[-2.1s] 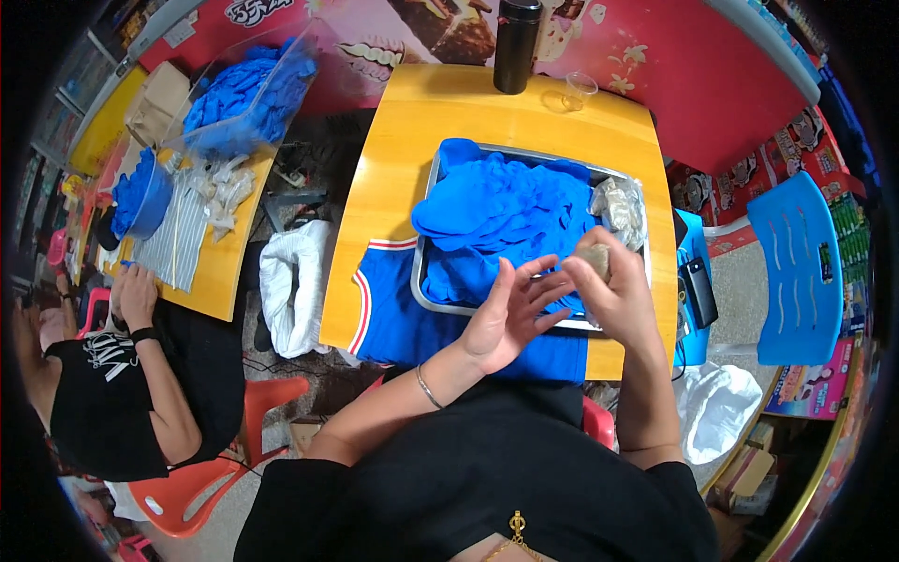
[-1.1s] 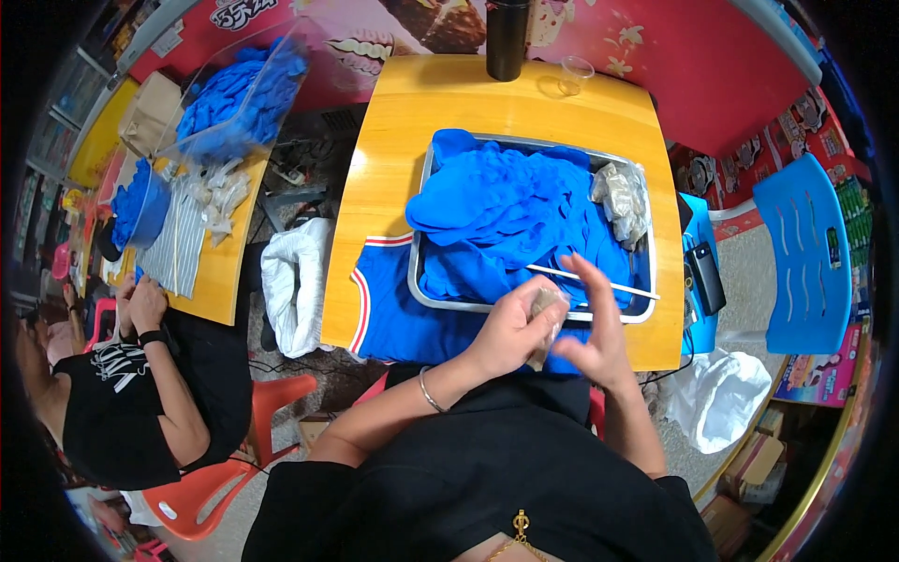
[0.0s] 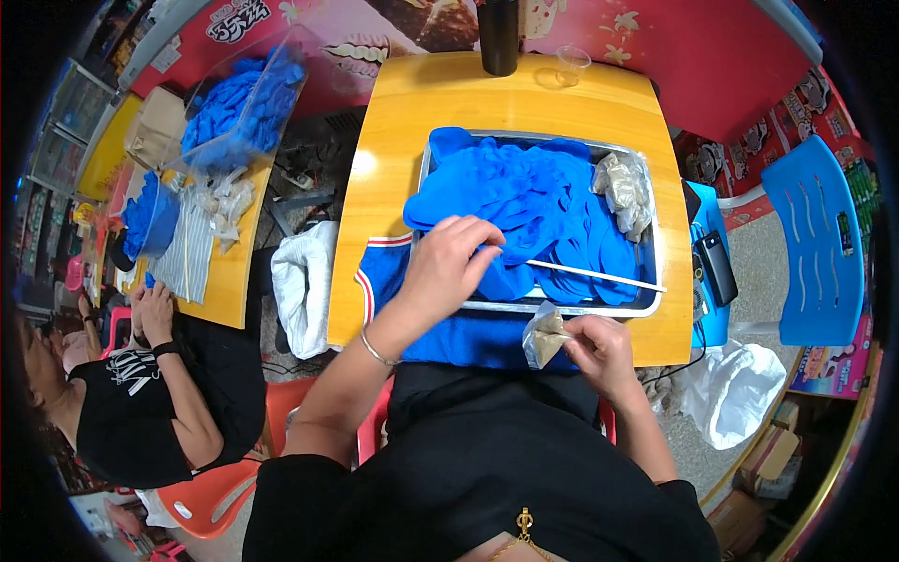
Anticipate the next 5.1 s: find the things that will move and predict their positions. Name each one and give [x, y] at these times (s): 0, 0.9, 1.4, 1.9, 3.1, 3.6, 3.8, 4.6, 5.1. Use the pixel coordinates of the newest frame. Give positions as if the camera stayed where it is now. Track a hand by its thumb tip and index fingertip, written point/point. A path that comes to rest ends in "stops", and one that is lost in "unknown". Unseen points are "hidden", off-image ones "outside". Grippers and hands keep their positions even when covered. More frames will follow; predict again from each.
small clear plastic pouch of beige filling: [545, 337] [536, 340] [506, 337] [499, 319] [498, 319] [508, 319] [512, 312] [507, 307] [519, 316]
left hand: [506, 256]/[502, 245] [475, 276]/[484, 261] [483, 292]/[474, 280] [492, 290]/[489, 284] [494, 303]/[496, 299] [500, 308]/[503, 294] [505, 326]/[506, 292] [497, 309]/[499, 287] [501, 304]/[510, 289]
right hand: [566, 341]/[568, 326] [558, 341]/[560, 328] [530, 338]/[529, 329] [519, 324]/[517, 320] [516, 316]/[522, 314] [519, 313]/[528, 309] [522, 310]/[535, 305] [512, 315]/[530, 297] [524, 310]/[535, 298]

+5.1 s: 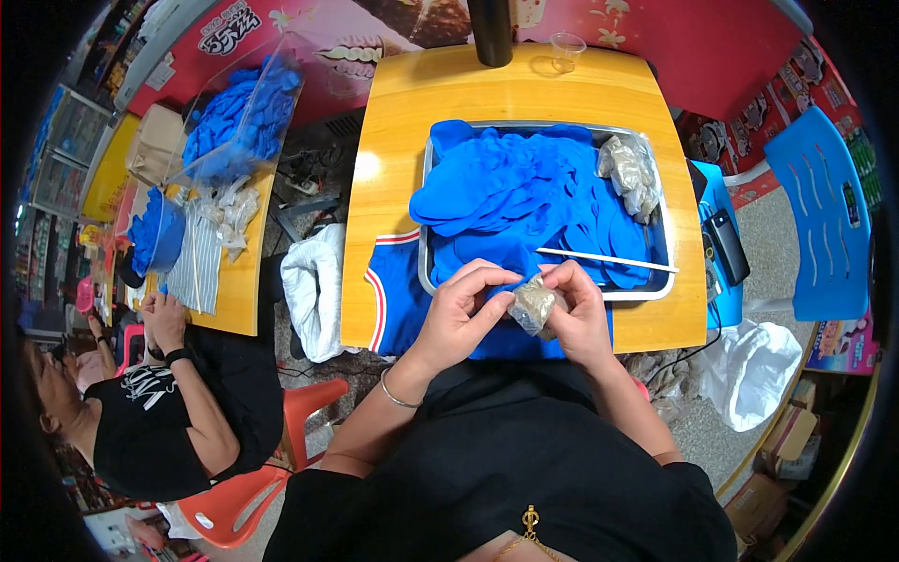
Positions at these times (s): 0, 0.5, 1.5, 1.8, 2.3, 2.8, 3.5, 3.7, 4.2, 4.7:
small clear plastic pouch of beige filling: [532, 305] [530, 310] [520, 343] [528, 332] [530, 344] [528, 368] [527, 357] [526, 352] [530, 344] [531, 334]
small blue fabric sleeve: [517, 267] [512, 266] [522, 282] [521, 277] [524, 305] [527, 327] [529, 319] [529, 315] [523, 311] [523, 305]
left hand: [513, 294]/[521, 278] [510, 300]/[511, 283] [513, 295]/[506, 288] [513, 303]/[511, 294] [512, 320]/[513, 308] [510, 331]/[507, 324] [512, 335]/[509, 333] [513, 332]/[511, 330] [512, 336]/[509, 329] [523, 345]/[511, 324]
right hand: [536, 299]/[547, 285] [535, 300]/[548, 286] [540, 337]/[529, 323] [545, 327]/[541, 310] [546, 340]/[544, 323] [549, 363]/[537, 351] [540, 353]/[531, 340] [539, 349]/[534, 338] [539, 339]/[539, 329] [532, 329]/[535, 322]

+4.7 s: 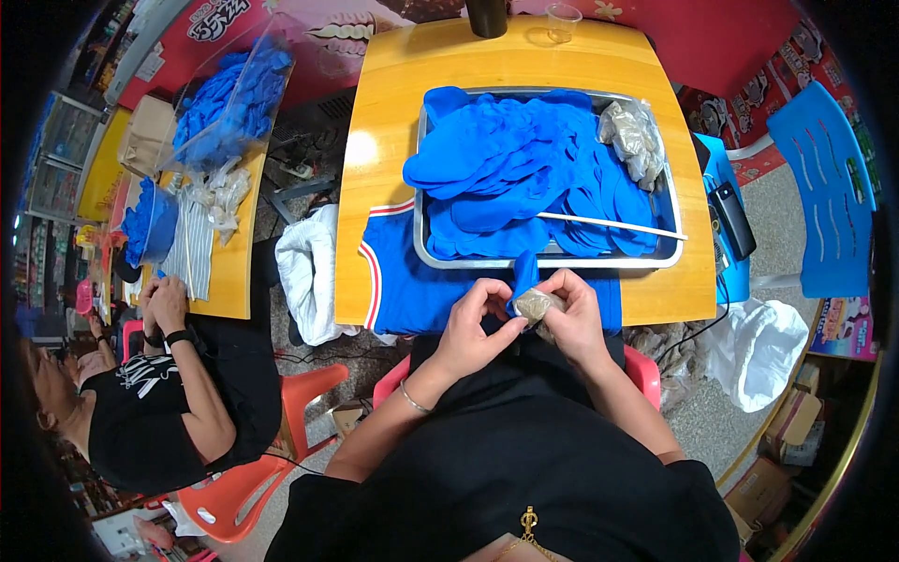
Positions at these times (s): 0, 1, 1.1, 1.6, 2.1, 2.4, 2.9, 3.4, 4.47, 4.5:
small clear plastic pouch of beige filling: [535, 305] [542, 299] [540, 299] [541, 299] [549, 292] [554, 293] [557, 303] [560, 314] stops
small blue fabric sleeve: [525, 274] [526, 272] [526, 273] [527, 272] [533, 267] [534, 271] [541, 288] [524, 306] [511, 302] [511, 299]
left hand: [527, 317]/[513, 294] [522, 296]/[516, 286] [522, 293]/[515, 287] [519, 290]/[515, 285] [522, 293]/[521, 284] [534, 302]/[532, 297] [553, 318]/[546, 302] [536, 306]/[528, 305] [520, 292]/[534, 285] [519, 288]/[534, 281]
right hand: [536, 299]/[539, 293] [545, 302]/[545, 269] [543, 305]/[543, 269] [530, 303]/[543, 277] [540, 289]/[554, 272] [549, 291]/[560, 273] [559, 295]/[572, 285] [553, 324]/[560, 302] [554, 326]/[551, 299] [553, 327]/[550, 297]

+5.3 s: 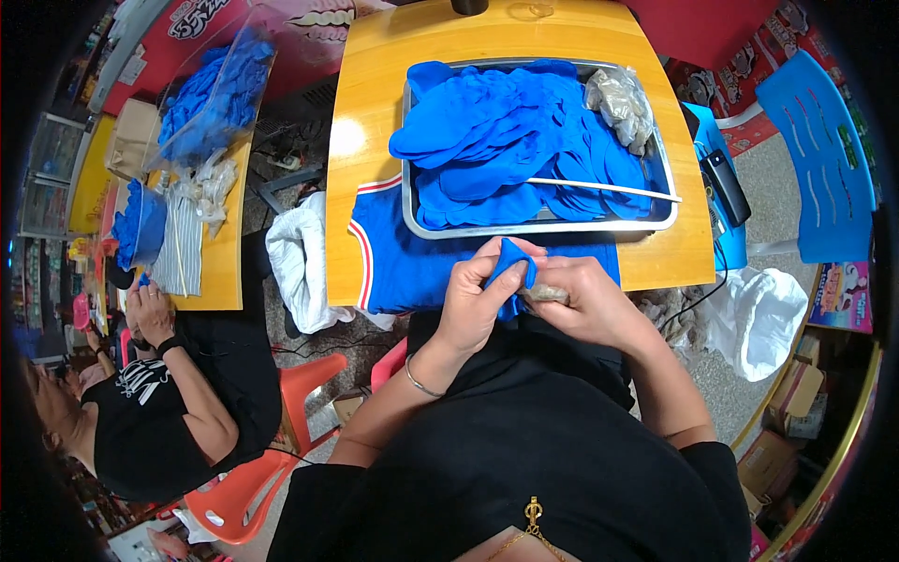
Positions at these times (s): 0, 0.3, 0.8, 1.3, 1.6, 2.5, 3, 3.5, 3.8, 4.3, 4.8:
small clear plastic pouch of beige filling: [546, 292] [545, 291] [539, 276] [513, 272] [517, 270] [511, 278] hidden hidden hidden [512, 274] [501, 293]
small blue fabric sleeve: [513, 270] [516, 270] [513, 281] [492, 280] [491, 276] [490, 279] [489, 277] [487, 279] [481, 276] [489, 281] [480, 286]
left hand: [525, 262]/[542, 264] [524, 261]/[539, 257] [514, 277]/[520, 262] [493, 278]/[495, 268] [488, 277]/[486, 268] unknown
right hand: [540, 297]/[534, 290] [539, 293]/[535, 288] [559, 273]/[548, 262] [523, 273]/[526, 259] [519, 273]/[528, 261] [520, 278]/[523, 266] [512, 279]/[516, 270] [513, 274]/[512, 269] [510, 283]/[504, 271] [520, 280]/[513, 263] [503, 284]/[503, 276]

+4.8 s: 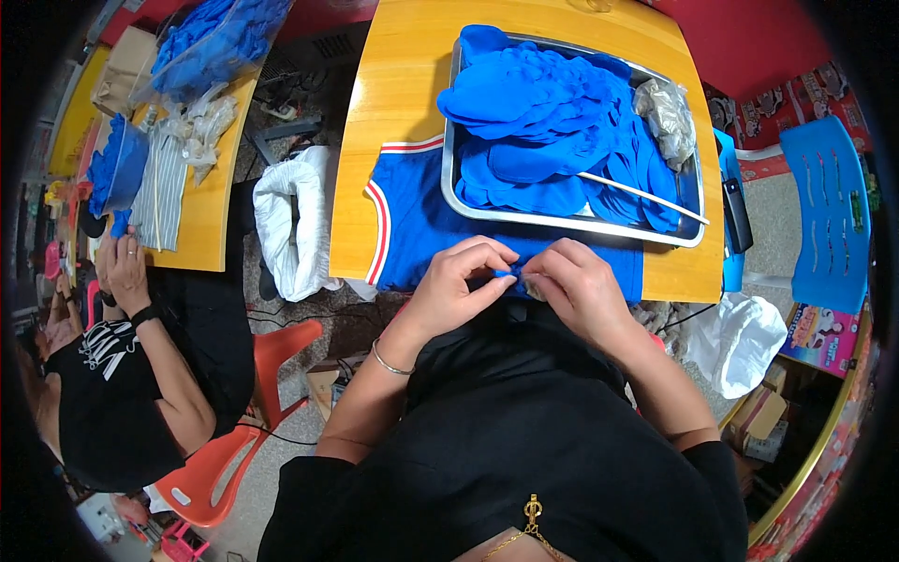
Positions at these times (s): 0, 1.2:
right hand: [539, 278]/[541, 268] [559, 279]/[554, 271]

